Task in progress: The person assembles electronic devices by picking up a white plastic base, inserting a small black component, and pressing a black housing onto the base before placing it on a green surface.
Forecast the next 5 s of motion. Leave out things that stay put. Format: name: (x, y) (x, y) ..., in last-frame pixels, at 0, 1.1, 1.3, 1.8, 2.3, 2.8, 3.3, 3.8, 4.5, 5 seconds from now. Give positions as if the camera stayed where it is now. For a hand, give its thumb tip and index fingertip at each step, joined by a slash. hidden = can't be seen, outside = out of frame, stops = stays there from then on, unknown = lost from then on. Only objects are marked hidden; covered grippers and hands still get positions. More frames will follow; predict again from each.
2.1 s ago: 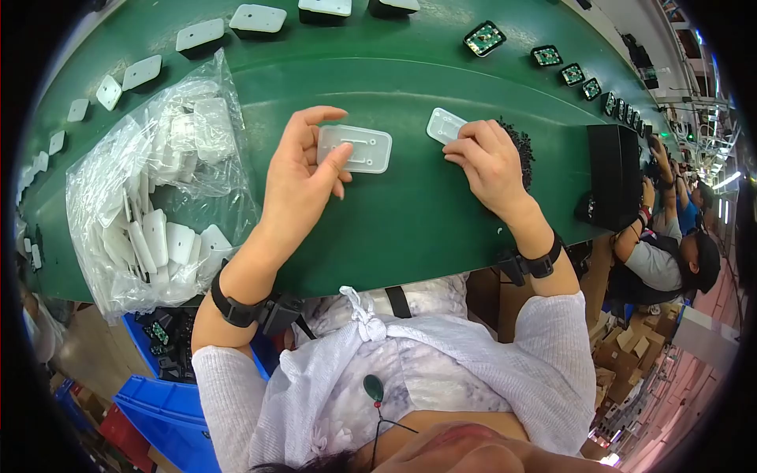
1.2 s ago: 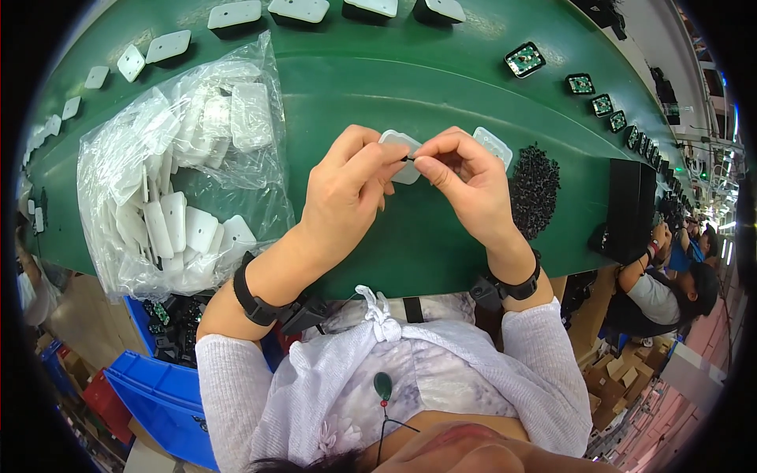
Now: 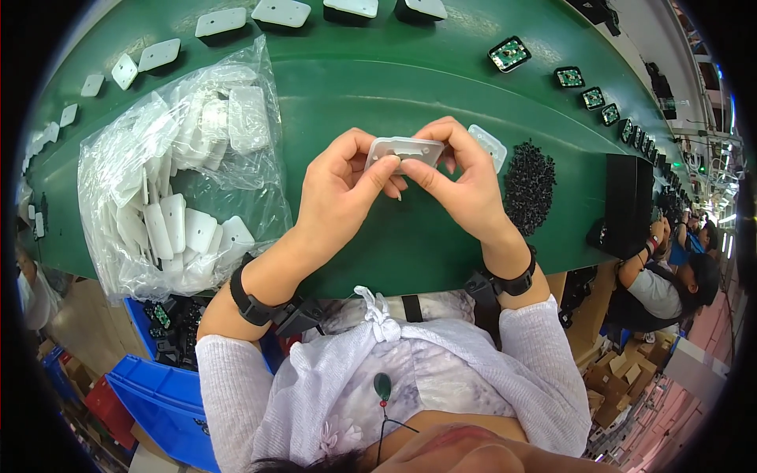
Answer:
white plastic base: (406, 153) (378, 134) (390, 132) (379, 150) (388, 141) (397, 132) (419, 122) (496, 43) (510, 39) (510, 39)
black housing with circuit board: (509, 53) (509, 78) (514, 96) (385, 129) (385, 134) (395, 113) (417, 85) (482, 41) (497, 44) (497, 44)
small black component: (397, 160) (380, 131) (392, 128) hidden hidden hidden hidden hidden hidden hidden
left hand: (394, 158)/(392, 157) (360, 155)/(362, 109) (365, 145)/(380, 101) (338, 142)/(372, 102) (341, 154)/(376, 114) (377, 132)/(369, 95) (395, 161)/(373, 155) (198, 180)/(187, 154) (217, 190)/(212, 180) (238, 216)/(232, 192)
right hand: (403, 168)/(415, 146) (515, 73)/(516, 50) (516, 104)/(516, 78) (409, 138)/(395, 106) (410, 143)/(392, 115) (416, 94)/(409, 68) (431, 100)/(440, 59) (497, 35)/(484, 17) (530, 113)/(529, 100) (550, 168)/(555, 158)

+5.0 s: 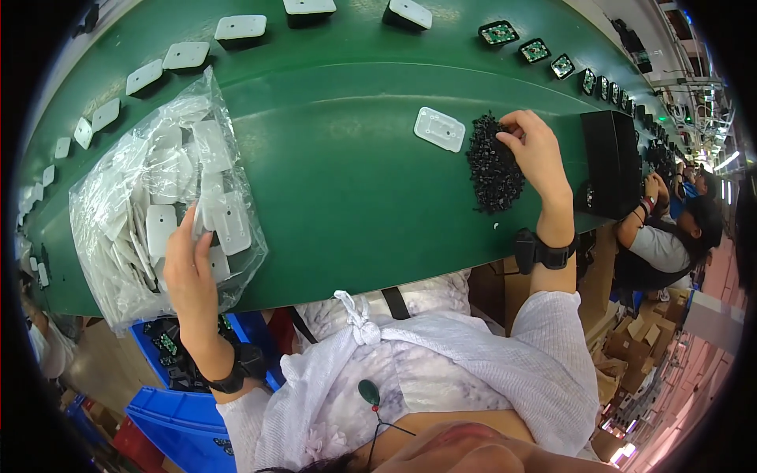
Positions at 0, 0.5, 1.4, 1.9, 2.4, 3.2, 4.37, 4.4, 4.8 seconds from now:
white plastic base: (203, 215) (270, 169) (362, 165) (374, 172) (398, 179) (380, 136) (391, 149) (392, 150) (311, 141)
black housing with circuit board: (498, 33) (498, 33) (498, 33) (498, 33) (498, 33) (498, 33) (498, 33) (498, 33) (477, 32)
small black component: hidden hidden (371, 145) (372, 147) (401, 113) (373, 146) (378, 151) (379, 151) (302, 134)
left hand: (203, 234)/(195, 213) (265, 180)/(258, 133) (354, 151)/(366, 136) (362, 155)/(363, 148) (400, 183)/(404, 164) (362, 153)/(369, 142) (370, 154)/(377, 142) (367, 151)/(375, 137) (289, 112)/(290, 114)
right hand: (504, 134)/(507, 122) (500, 126)/(500, 117) (377, 152)/(377, 147) (380, 152)/(381, 143) (412, 121)/(418, 116) (387, 151)/(393, 149) (390, 156)/(400, 143) (390, 154)/(400, 142) (494, 40)/(474, 18)

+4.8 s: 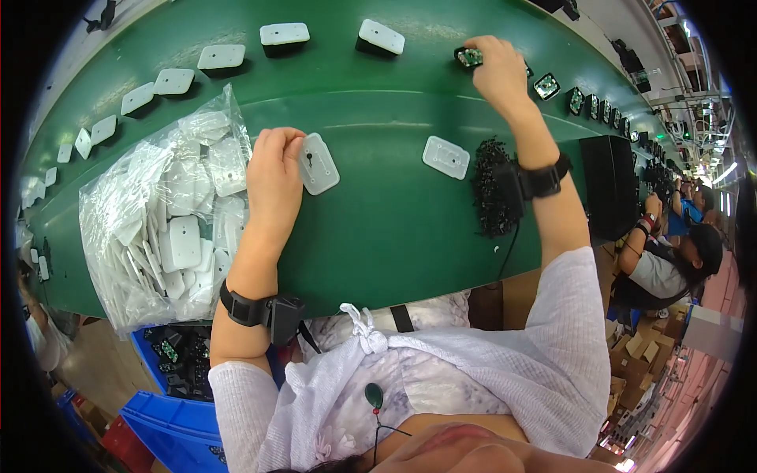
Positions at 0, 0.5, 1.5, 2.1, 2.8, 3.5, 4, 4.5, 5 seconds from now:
white plastic base: (316, 163) (320, 157) hidden hidden (420, 64) (422, 44) stops
white plastic base: hidden hidden hidden hidden hidden (175, 202) (300, 169) (373, 165) (374, 213)
black housing with circuit board: (472, 57) (419, 93) (328, 156) (334, 144) (410, 49) stops
left hand: (296, 136)/(297, 137) (337, 174)/(302, 123) (305, 169)/(327, 133) (332, 157)/(325, 115) (212, 219)/(200, 218) (173, 220)/(167, 198) (273, 180)/(283, 166) (353, 166)/(363, 162) (372, 197)/(367, 156)
right hand: (490, 63)/(470, 42) (421, 86)/(427, 73) (365, 159)/(344, 138) (361, 126)/(349, 100) (447, 50)/(436, 28) (464, 58)/(462, 43) (514, 167)/(519, 159) (512, 154)/(512, 150) (421, 152)/(409, 142)

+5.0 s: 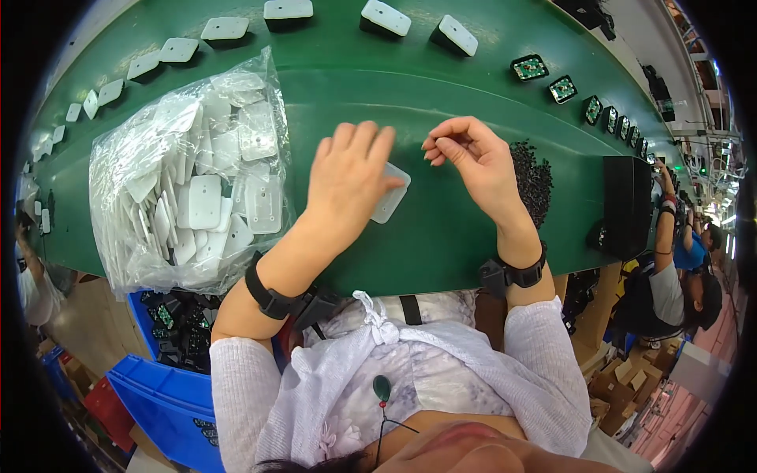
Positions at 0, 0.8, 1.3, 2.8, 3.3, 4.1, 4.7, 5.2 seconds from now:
white plastic base: (388, 193) (379, 207) (414, 184) (417, 148) (427, 166) (367, 152) (400, 144) (393, 161)
black housing with circuit board: (529, 67) (529, 67) (529, 67) (529, 67) (529, 67) (511, 64) (485, 107) (397, 145)
small black component: hidden (452, 131) (412, 161) (411, 159) (415, 171) (409, 155) (404, 144) hidden
left hand: (388, 178)/(389, 136) (369, 184)/(362, 169) (401, 163)/(412, 150) (409, 164)/(405, 163) (410, 170)/(411, 170) (381, 172)/(359, 133) (380, 160)/(395, 120) (356, 147)/(382, 113)
right hand: (443, 138)/(432, 127) (461, 135)/(460, 127) (420, 168)/(421, 157) (420, 161)/(430, 160) (425, 173)/(440, 162) (503, 36)/(524, 51) (494, 117)/(493, 91) (417, 160)/(407, 127)

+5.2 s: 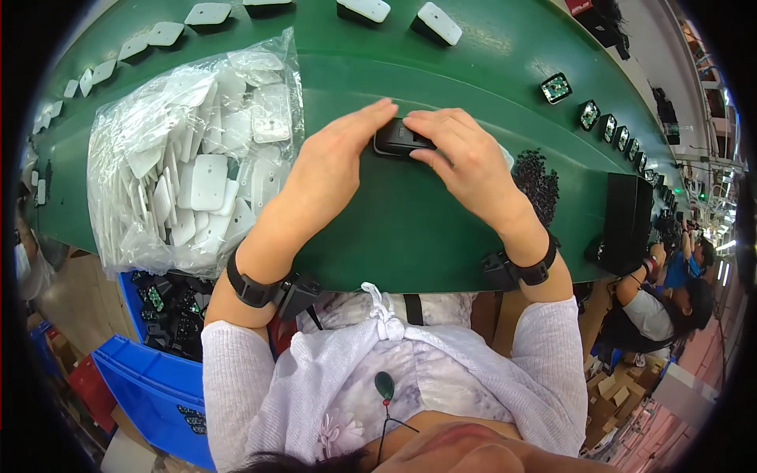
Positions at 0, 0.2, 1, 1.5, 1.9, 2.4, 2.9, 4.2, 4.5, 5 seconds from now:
white plastic base: (396, 154) (401, 154) (418, 156) (406, 159) hidden hidden hidden hidden hidden (425, 143)
black housing with circuit board: (402, 137) (397, 142) (425, 136) (409, 142) (412, 136) (410, 136) (410, 136) (411, 143) (421, 135) (411, 131)
left hand: (360, 138)/(388, 105) (358, 151)/(389, 120) (395, 152)/(396, 112) (364, 147)/(400, 118) (362, 153)/(396, 123) (363, 153)/(397, 127) (356, 156)/(385, 131) (380, 164)/(402, 126) (402, 140)/(400, 116) (426, 144)/(418, 122)
right hand: (419, 154)/(411, 121) (415, 155)/(406, 124) (436, 133)/(430, 102) (431, 152)/(425, 121) (428, 153)/(420, 123) (429, 160)/(423, 128) (418, 161)/(408, 132) (442, 150)/(418, 126) (437, 126)/(421, 106) (451, 118)/(433, 102)

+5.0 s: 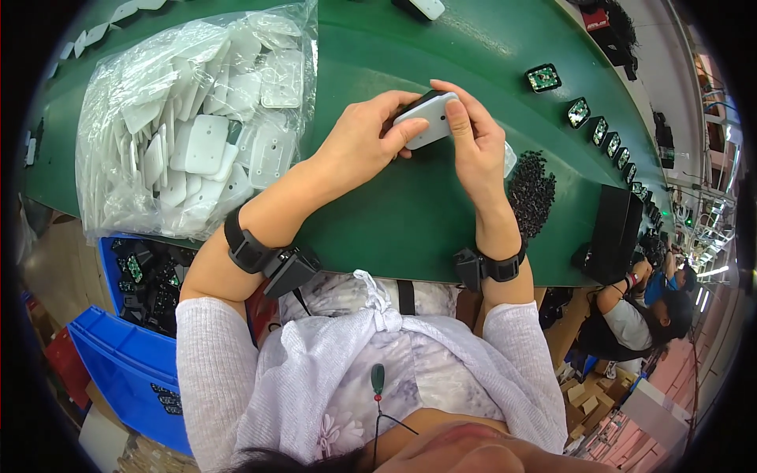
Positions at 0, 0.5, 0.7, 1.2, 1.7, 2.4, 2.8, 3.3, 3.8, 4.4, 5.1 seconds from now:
white plastic base: (427, 119) (440, 115) (452, 102) (490, 35) (488, 29) (488, 29) (488, 29) (488, 29) (488, 29) (488, 29) hidden
white plastic base: hidden hidden hidden hidden (228, 144) (254, 109) (447, 140) (427, 148) (411, 124) (411, 118) (426, 108)
black housing with circuit board: (416, 104) (434, 92) (441, 78) (476, 38) (477, 39) (477, 39) (477, 39) (477, 39) hidden hidden hidden
small black component: hidden hidden hidden hidden hidden hidden (518, 159) (460, 164) hidden hidden hidden
left hand: (425, 123)/(419, 102) (433, 121)/(429, 96) (430, 135)/(418, 93) (270, 155)/(260, 118) (257, 153)/(250, 120) (217, 115)/(247, 58) (432, 131)/(448, 122) (413, 134)/(434, 117) (390, 112)/(397, 92) (390, 106)/(398, 82) (410, 104)/(429, 97)
right hand: (454, 100)/(437, 83) (451, 112)/(450, 80) (473, 91)/(467, 63) (481, 29)/(477, 19) (542, 88)/(548, 78) (544, 181)/(549, 177) (517, 168)/(525, 164) (464, 162)/(466, 154) (423, 231)/(417, 209) (452, 188)/(450, 175) (412, 232)/(421, 219)

